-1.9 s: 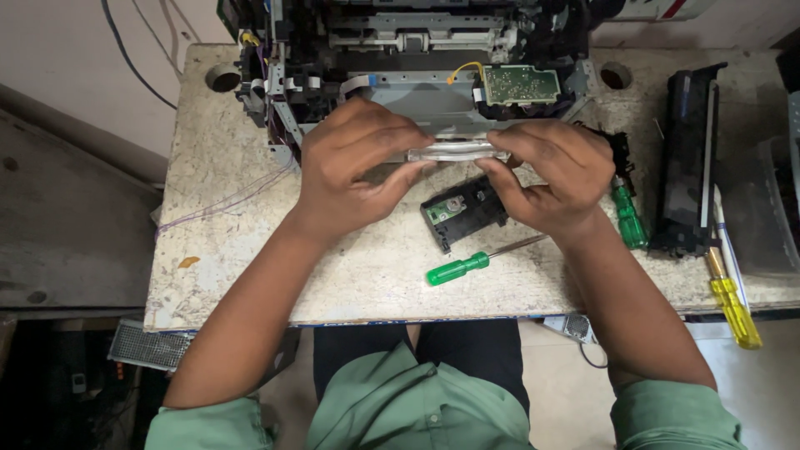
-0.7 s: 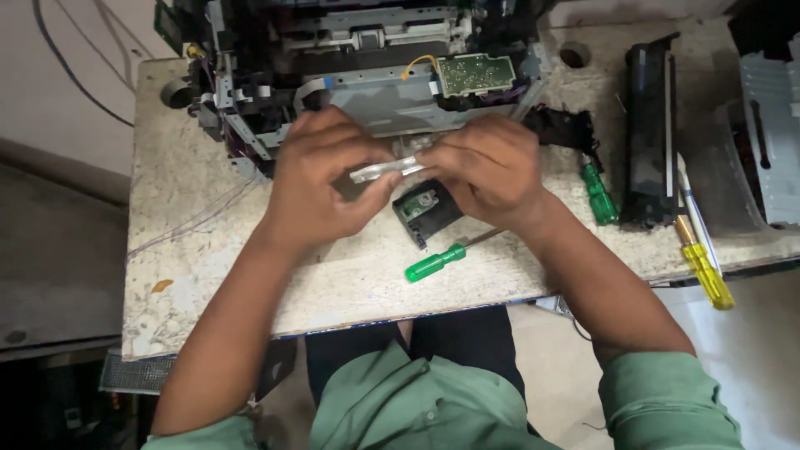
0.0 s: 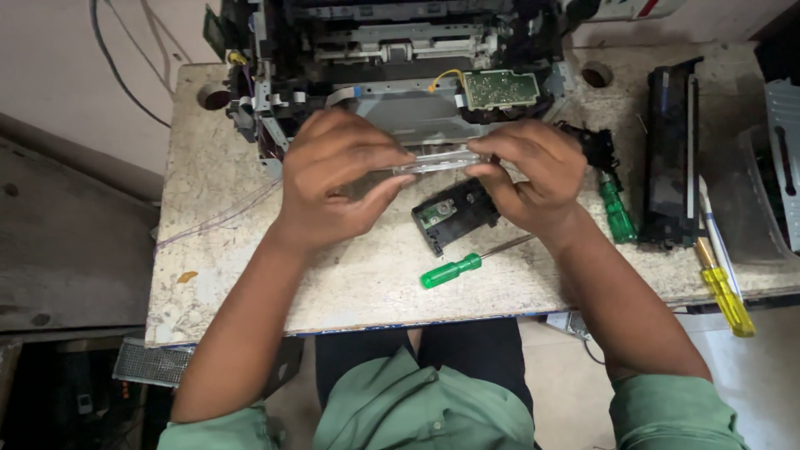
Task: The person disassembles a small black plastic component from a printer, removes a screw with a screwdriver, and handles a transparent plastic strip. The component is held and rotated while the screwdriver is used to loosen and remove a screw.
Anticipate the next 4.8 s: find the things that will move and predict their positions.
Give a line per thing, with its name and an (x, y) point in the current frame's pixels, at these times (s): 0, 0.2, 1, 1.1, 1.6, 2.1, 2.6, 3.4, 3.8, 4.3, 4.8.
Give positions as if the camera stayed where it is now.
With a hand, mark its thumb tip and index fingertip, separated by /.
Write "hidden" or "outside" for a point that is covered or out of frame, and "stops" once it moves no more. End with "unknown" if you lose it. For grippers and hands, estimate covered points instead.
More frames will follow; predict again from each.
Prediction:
transparent plastic strip: (440, 161) (437, 159) (437, 154) (436, 154) (437, 153) (437, 157) (407, 185) (432, 156) (433, 154) (434, 157) (430, 164)
left hand: (417, 181)/(407, 160) (415, 180)/(404, 157) (410, 167)/(398, 146) (409, 167)/(397, 146) (411, 168)/(397, 145) (418, 177)/(409, 158) (434, 195)/(428, 177) (411, 168)/(407, 161) (411, 156)/(426, 158) (345, 127)/(437, 148) (327, 119)/(435, 140)
right hand: (462, 162)/(475, 141) (463, 163)/(478, 140) (468, 155)/(486, 140) (468, 154)/(485, 140) (471, 154)/(488, 141) (475, 153)/(483, 142) (444, 178)/(448, 166) (475, 146)/(475, 146) (476, 144)/(472, 145) (480, 147)/(478, 148) (477, 150)/(475, 153)

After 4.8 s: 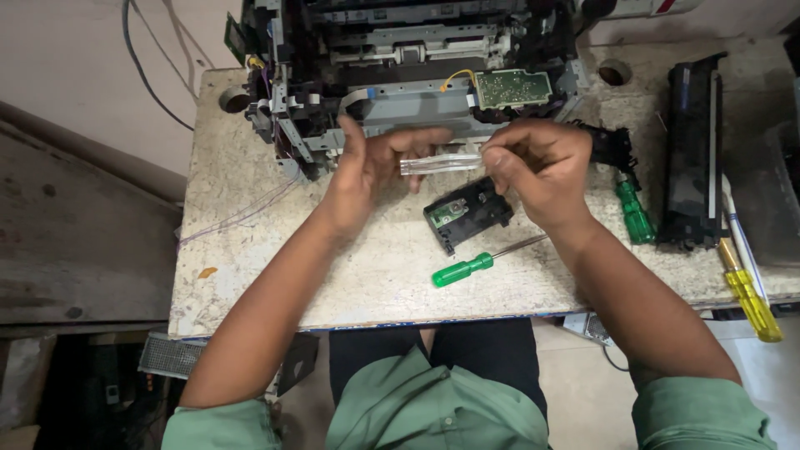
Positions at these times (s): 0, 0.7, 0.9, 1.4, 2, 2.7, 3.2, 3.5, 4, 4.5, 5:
transparent plastic strip: (444, 164) (434, 167) (434, 163) (439, 158) (441, 154) (441, 138) (444, 142) (447, 155) (442, 146) (442, 138) (450, 145)
left hand: (341, 120)/(449, 139) (347, 122)/(449, 142) (343, 121)/(448, 141) (343, 119)/(447, 142) (345, 121)/(447, 142) (403, 142)/(410, 121) (412, 150)/(420, 126) (411, 159)/(420, 143) (407, 149)/(397, 139) (393, 139)/(400, 132) (408, 147)/(410, 140)
right hand: (491, 150)/(490, 152) (480, 162)/(479, 151) (476, 164)/(480, 149) (480, 162)/(485, 147) (481, 158)/(487, 144) (470, 148)/(472, 133) (477, 143)/(480, 130) (455, 167)/(467, 149) (468, 157)/(484, 146) (492, 135)/(477, 133) (487, 154)/(495, 143)

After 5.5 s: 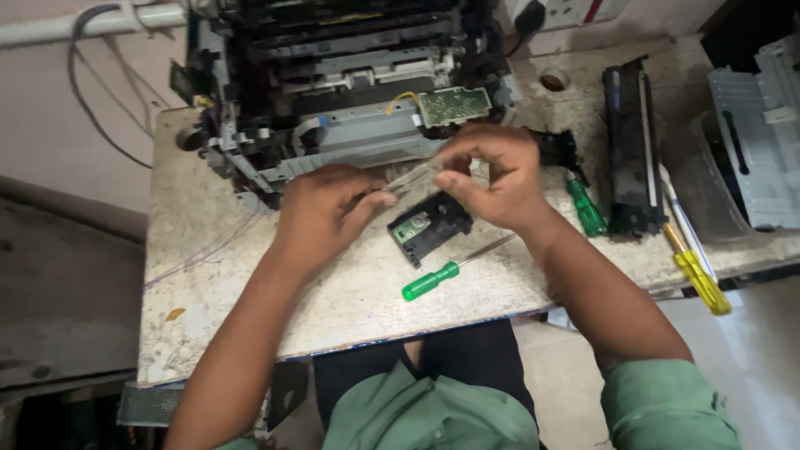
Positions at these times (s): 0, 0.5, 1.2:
transparent plastic strip: (411, 177) (383, 178) (383, 187)
left hand: (395, 203)/(383, 191) (343, 175)/(340, 176) (348, 168)/(346, 171)
right hand: (438, 175)/(441, 163) (416, 187)/(421, 176) (697, 210)/(695, 201)

